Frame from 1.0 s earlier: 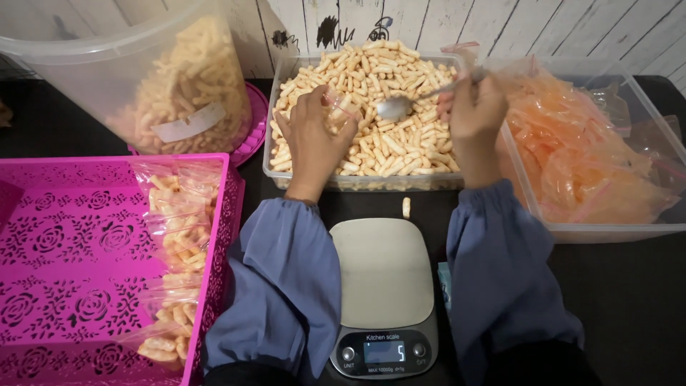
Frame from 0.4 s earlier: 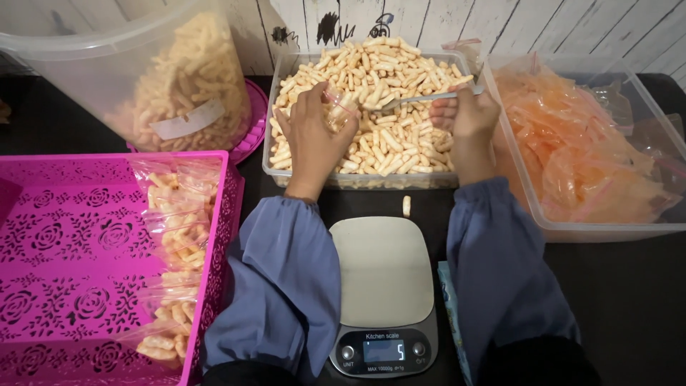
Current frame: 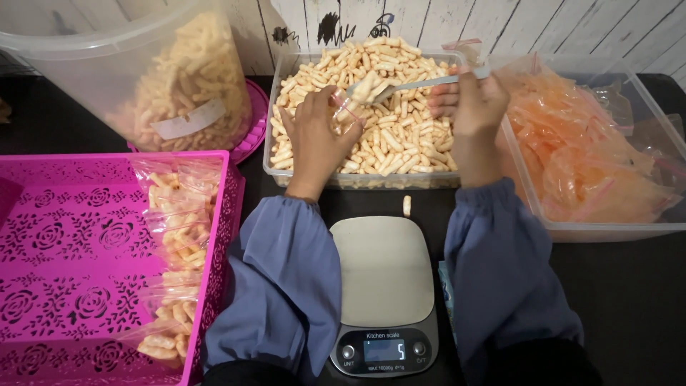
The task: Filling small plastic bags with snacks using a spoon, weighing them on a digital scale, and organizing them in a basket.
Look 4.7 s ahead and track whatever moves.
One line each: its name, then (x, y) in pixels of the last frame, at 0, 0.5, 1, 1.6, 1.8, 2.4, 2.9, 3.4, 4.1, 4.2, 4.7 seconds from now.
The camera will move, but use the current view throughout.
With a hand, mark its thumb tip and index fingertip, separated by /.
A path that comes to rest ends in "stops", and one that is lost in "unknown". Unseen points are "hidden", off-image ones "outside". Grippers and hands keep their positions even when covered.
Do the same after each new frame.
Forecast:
metal spoon: (427, 83) (414, 93) (424, 86) (401, 128) stops
small clear zip bag of snacks: (345, 112) (344, 112) (338, 108) (356, 104) (362, 120) (385, 239) (370, 270) (374, 269) (372, 251) stops
left hand: (361, 120)/(336, 90) (358, 119)/(334, 89) (354, 104)/(328, 83) (383, 100)/(343, 49) (368, 112)/(357, 74) (380, 210)/(380, 204) (366, 238)/(366, 231) (374, 246)/(366, 226) (297, 227)/(302, 223) (300, 227)/(306, 224) (304, 226)/(309, 225)
right hand: (465, 67)/(449, 74) (446, 85)/(434, 89) (470, 75)/(457, 78) (363, 140)/(360, 87) (365, 144)/(356, 126) (400, 204)/(385, 174) (377, 245)/(382, 229) (382, 238)/(395, 215) (445, 212)/(440, 209) (435, 217)/(432, 215) (427, 226)/(423, 220)

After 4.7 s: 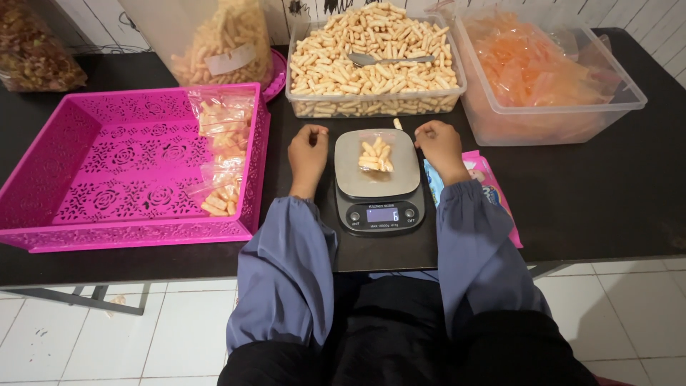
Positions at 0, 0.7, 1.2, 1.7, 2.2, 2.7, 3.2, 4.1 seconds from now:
small clear zip bag of snacks: (375, 155) (375, 155) (378, 145) (383, 120) (391, 103) (236, 95) (185, 107) (210, 112)
left hand: (321, 132)/(325, 132) (351, 139)/(351, 124) (357, 136)/(348, 114) (378, 101)/(376, 95) (373, 88)/(371, 85) (205, 62)/(198, 67) (174, 113)/(167, 108) (214, 129)/(192, 104)
right hand: (419, 133)/(416, 132) (396, 136)/(397, 136) (386, 128)/(390, 125) (385, 96)/(386, 92) (392, 72)/(394, 73) (245, 76)/(250, 78) (186, 92)/(186, 93) (211, 103)/(218, 100)

